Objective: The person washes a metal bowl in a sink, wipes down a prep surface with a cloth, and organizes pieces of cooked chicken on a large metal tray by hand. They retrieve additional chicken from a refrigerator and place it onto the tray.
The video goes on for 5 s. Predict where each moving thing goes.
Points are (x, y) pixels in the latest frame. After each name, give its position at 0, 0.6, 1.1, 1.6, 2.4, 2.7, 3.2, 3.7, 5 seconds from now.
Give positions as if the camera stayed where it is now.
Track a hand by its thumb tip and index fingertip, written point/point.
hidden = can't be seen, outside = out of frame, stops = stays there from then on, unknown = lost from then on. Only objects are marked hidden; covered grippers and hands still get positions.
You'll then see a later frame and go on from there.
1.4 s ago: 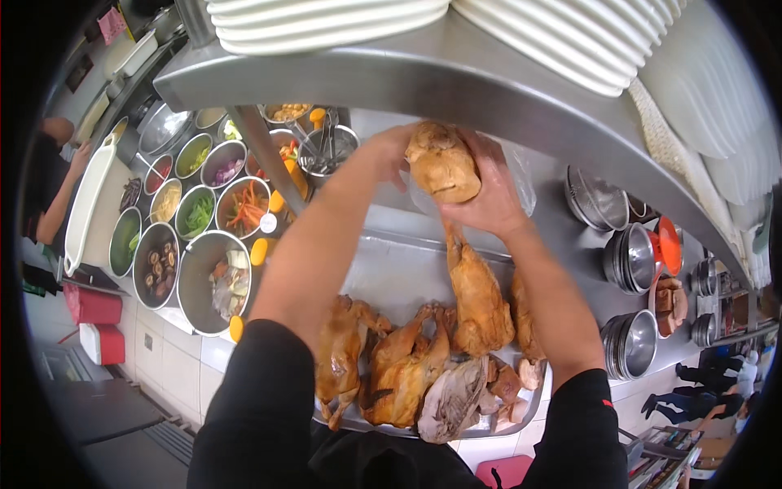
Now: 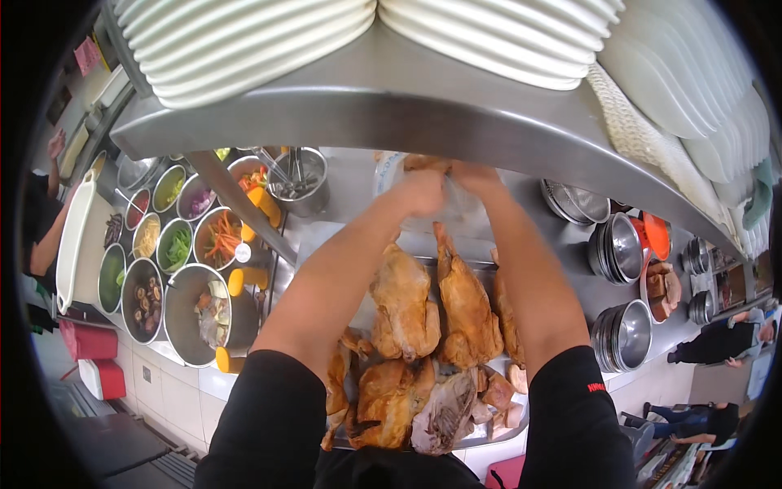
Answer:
golden whole cooked chicken: (424, 163) (436, 186) (420, 192) (385, 216) (337, 286) (342, 287) (334, 286) (349, 323) hidden
clear plastic bag: (428, 196) (453, 213) (471, 224) (479, 214) (492, 199) (491, 198) (508, 223) (499, 283) (102, 404)
left hand: (445, 197)/(440, 197) (435, 162)/(435, 176) (411, 153)/(425, 170) (349, 205)/(371, 204) (317, 278)/(319, 312) (334, 288)/(298, 294) (383, 311)/(361, 257) (405, 315)/(367, 250) (97, 397)/(100, 390)
right hand: (443, 161)/(447, 146) (452, 143)/(462, 139) (436, 170)/(436, 170) (448, 118)/(434, 114) (532, 131)/(514, 122) (528, 142)/(510, 135) (513, 225)/(488, 205) (485, 311)/(481, 274) (109, 407)/(104, 399)

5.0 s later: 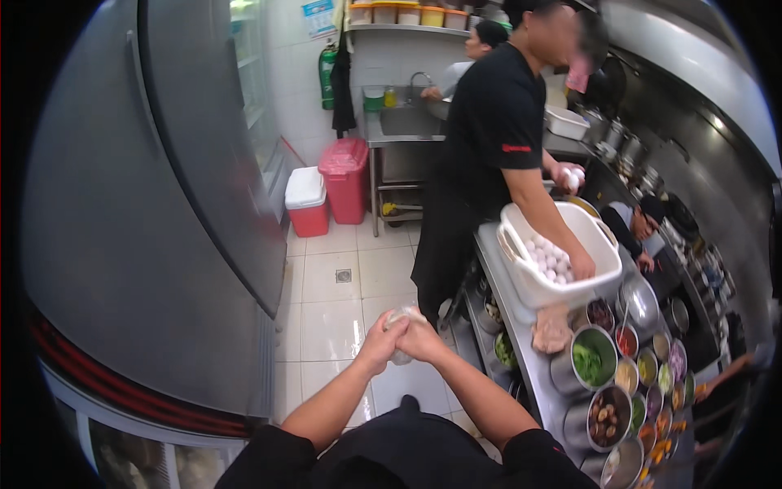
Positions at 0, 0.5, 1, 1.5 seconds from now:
clear plastic bag: (401, 330) (331, 256) (380, 196) (409, 207)
left hand: (404, 317)/(397, 303) (330, 248)/(321, 243) (385, 187)/(387, 189) (411, 196)/(412, 202)
right hand: (391, 332)/(392, 316) (330, 265)/(320, 241) (376, 191)/(381, 192) (399, 185)/(407, 189)

